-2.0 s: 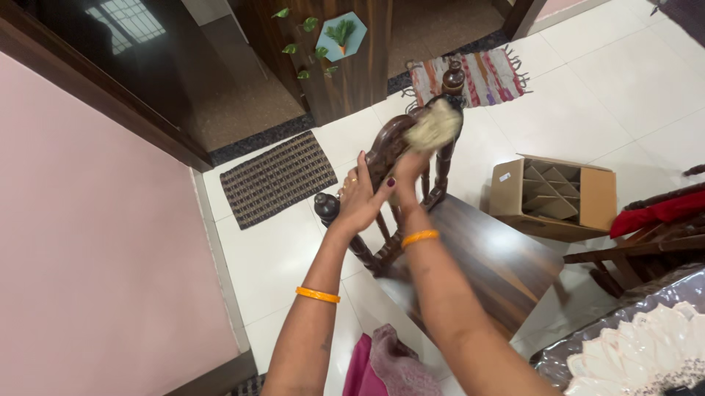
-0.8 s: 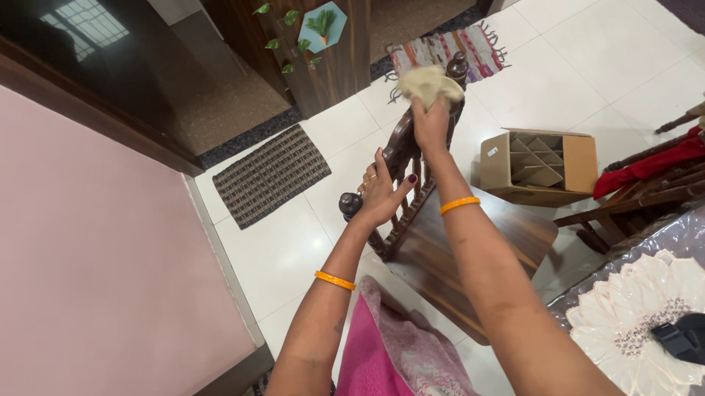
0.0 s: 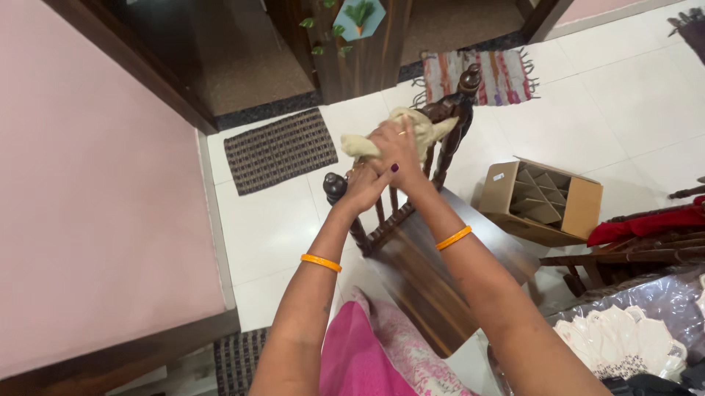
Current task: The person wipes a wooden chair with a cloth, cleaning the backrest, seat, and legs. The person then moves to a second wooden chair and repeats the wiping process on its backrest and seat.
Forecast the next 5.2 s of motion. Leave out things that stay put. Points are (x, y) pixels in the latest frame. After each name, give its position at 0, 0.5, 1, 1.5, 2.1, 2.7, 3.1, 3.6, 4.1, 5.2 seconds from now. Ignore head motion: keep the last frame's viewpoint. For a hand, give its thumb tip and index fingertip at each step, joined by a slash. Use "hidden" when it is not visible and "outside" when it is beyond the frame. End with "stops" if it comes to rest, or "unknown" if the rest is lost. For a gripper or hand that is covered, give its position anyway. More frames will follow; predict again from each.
beige cleaning cloth: (410, 126) (412, 113) (430, 98) (467, 88) (456, 92) (460, 84) (489, 103) (390, 133) (410, 122) (457, 126)
dark wooden chair with carved backrest: (410, 211) (409, 212) (412, 212) (417, 213) (420, 206) (419, 200) (420, 207) (419, 213) (410, 221) (409, 217)
left hand: (400, 170)/(383, 160) (401, 173)/(374, 147) (399, 176)/(372, 149) (398, 173)/(371, 148) (405, 185)/(373, 151) (404, 180)/(371, 144) (399, 177)/(366, 146) (401, 184)/(375, 156) (397, 179)/(376, 155) (396, 173)/(380, 151)
right hand: (371, 159)/(372, 143) (408, 121)/(428, 107) (423, 109)/(437, 99) (473, 92)/(470, 93) (463, 79)/(473, 75) (465, 104)/(460, 90) (478, 122)/(488, 110) (376, 139)/(392, 132) (406, 131)/(419, 121) (453, 127)/(448, 122)

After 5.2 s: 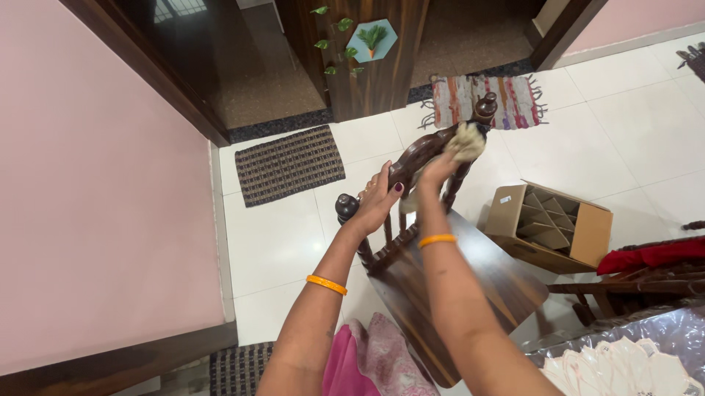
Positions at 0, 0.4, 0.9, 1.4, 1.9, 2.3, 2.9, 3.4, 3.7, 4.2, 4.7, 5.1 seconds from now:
beige cleaning cloth: (464, 144) (407, 176) (407, 160) (453, 142) (403, 173) (450, 99) (377, 166) (354, 160) (286, 152) (336, 210) (407, 237) (418, 237)
dark wooden chair with carved backrest: (412, 229) (433, 215) (429, 210) (421, 218) (429, 215) (408, 233) (402, 237) (405, 234) (414, 239) (414, 267) (435, 285) (444, 294)
left hand: (402, 185)/(388, 163) (396, 170)/(388, 151) (395, 159)/(382, 143) (381, 155)/(380, 145) (386, 157)/(382, 136) (376, 162)/(384, 144) (371, 172)/(376, 165) (344, 158)/(343, 147) (273, 147)/(283, 138) (319, 196)/(340, 192) (406, 237)/(422, 239) (417, 248)/(428, 248)
right hand: (460, 145)/(455, 140) (374, 191)/(388, 173) (381, 175)/(394, 161) (440, 159)/(449, 151) (407, 168)/(419, 155) (447, 107)/(455, 99) (411, 144)/(416, 131) (419, 144)/(428, 130) (421, 159)/(445, 141) (426, 202)/(447, 182) (442, 231)/(472, 213) (450, 237)/(494, 219)

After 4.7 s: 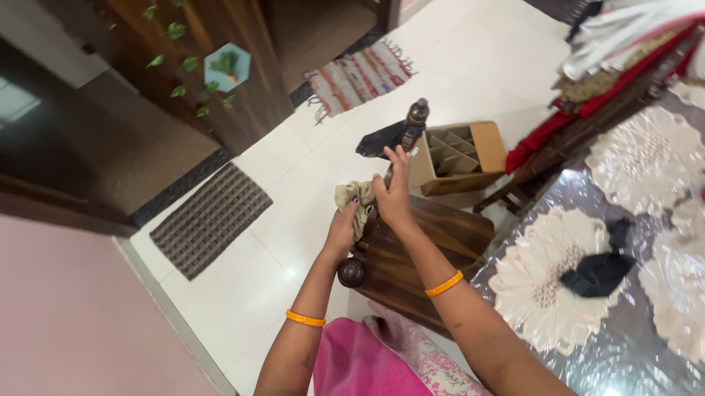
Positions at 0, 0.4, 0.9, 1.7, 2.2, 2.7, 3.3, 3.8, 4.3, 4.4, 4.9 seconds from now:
beige cleaning cloth: (355, 200) (364, 195) (381, 205) (477, 248) (513, 227) (539, 201) (469, 242) (494, 237) (468, 239) (469, 236) (431, 235)
dark wooden chair with carved backrest: (399, 220) (409, 221) (434, 216) (476, 216) (487, 210) (498, 208) (527, 221) (522, 204) (507, 207) (501, 205) (470, 231)
left hand: (354, 200)/(367, 194) (368, 203)/(377, 199) (371, 202)/(369, 181) (480, 274)/(494, 258) (521, 259)/(531, 233) (549, 239)/(571, 213) (464, 262)/(467, 255) (485, 267)/(495, 248) (458, 255)/(470, 242) (466, 260)/(478, 245) (429, 250)/(439, 236)
right hand: (377, 176)/(388, 147) (384, 176)/(405, 141) (419, 170)/(449, 138) (521, 198)/(555, 173) (546, 207)/(577, 181) (552, 240)/(600, 230) (567, 239)/(611, 234) (569, 222)/(615, 215) (542, 216)/(578, 210) (527, 216)/(561, 210) (476, 219)/(506, 211)

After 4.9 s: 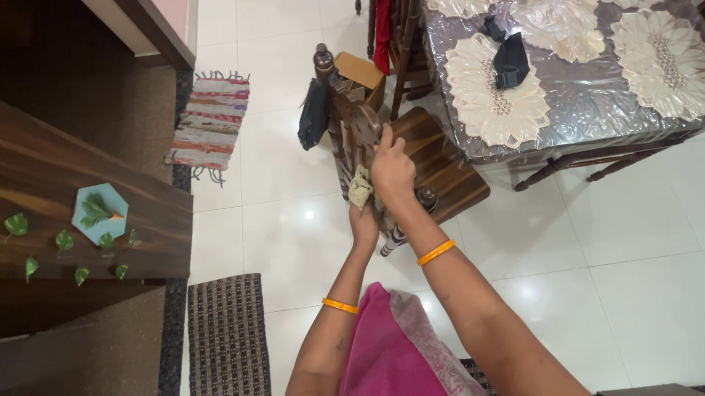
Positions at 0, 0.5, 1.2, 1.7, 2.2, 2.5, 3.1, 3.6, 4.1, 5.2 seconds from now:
beige cleaning cloth: (360, 187) (363, 197) (420, 175) (424, 198) (445, 224) (469, 234) (476, 222) (489, 269) (472, 236) (491, 236)
dark wooden chair with carved backrest: (380, 160) (401, 190) (408, 209) (408, 207) (410, 210) (410, 208) (414, 210) (417, 216) (430, 220) (431, 218)
left hand: (369, 198)/(366, 182) (353, 206)/(371, 195) (340, 203)/(351, 200) (366, 204)/(376, 198) (394, 199)/(401, 190) (443, 212)/(451, 198) (445, 200)/(440, 194) (441, 209)/(444, 190) (448, 215)/(456, 196) (447, 213)/(459, 191)
right hand: (377, 148)/(390, 126) (369, 224)/(372, 197) (420, 187)/(426, 165) (432, 218)/(426, 189) (435, 254)/(445, 224) (456, 249)/(468, 235) (455, 226)/(468, 209) (504, 269)/(501, 252) (483, 218)/(472, 220) (490, 248)/(501, 237)

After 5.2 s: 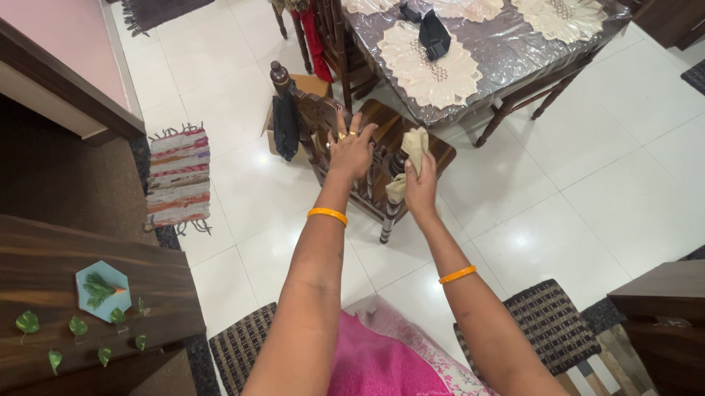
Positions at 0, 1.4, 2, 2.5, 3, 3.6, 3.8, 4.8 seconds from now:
beige cleaning cloth: (412, 152) (370, 89) (385, 86) (373, 126) (355, 120) (290, 45) (341, 65) (416, 160)
dark wooden chair with carved backrest: (358, 152) (342, 131) (338, 125) (329, 138) (341, 155) (262, 84) (262, 84) (318, 76)
left hand: (372, 147)/(375, 126) (295, 161)/(299, 144) (287, 147)/(291, 128) (285, 132)/(289, 116) (279, 125)/(284, 109) (259, 102)/(269, 73) (263, 95)/(274, 68) (326, 45)/(333, 37)
right hand: (414, 161)/(421, 151) (375, 72)/(387, 82) (373, 85)/(383, 85) (351, 106)/(365, 113) (352, 96)/(367, 106) (301, 27)/(305, 23) (357, 43)/(365, 53) (440, 149)/(436, 156)

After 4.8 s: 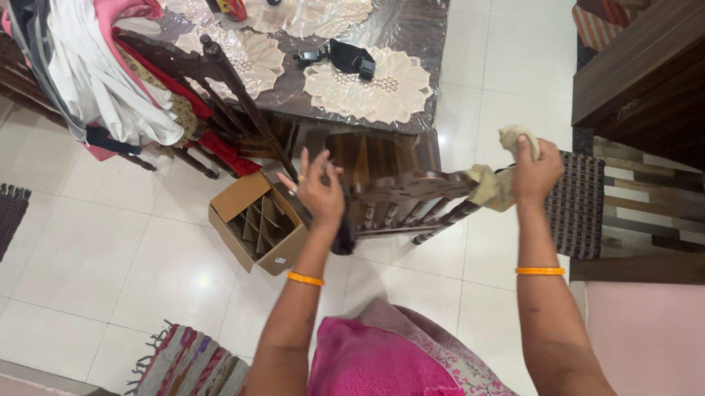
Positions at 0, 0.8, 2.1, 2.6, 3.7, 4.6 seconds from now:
beige cleaning cloth: (507, 165) (458, 122) (436, 74) (435, 61) (401, 157) (350, 213)
dark wooden chair with carved backrest: (397, 196) (350, 140) (351, 111) (357, 110) (375, 120) (375, 120)
left hand: (329, 163)/(327, 151) (294, 76)/(300, 68) (287, 59)/(290, 51) (287, 56)/(284, 32) (346, 168)/(332, 137) (336, 238)/(317, 210)
right hand: (523, 138)/(520, 146) (478, 92)/(478, 103) (450, 37)/(451, 56) (439, 46)/(448, 48) (405, 173)/(398, 162) (356, 229)/(349, 215)

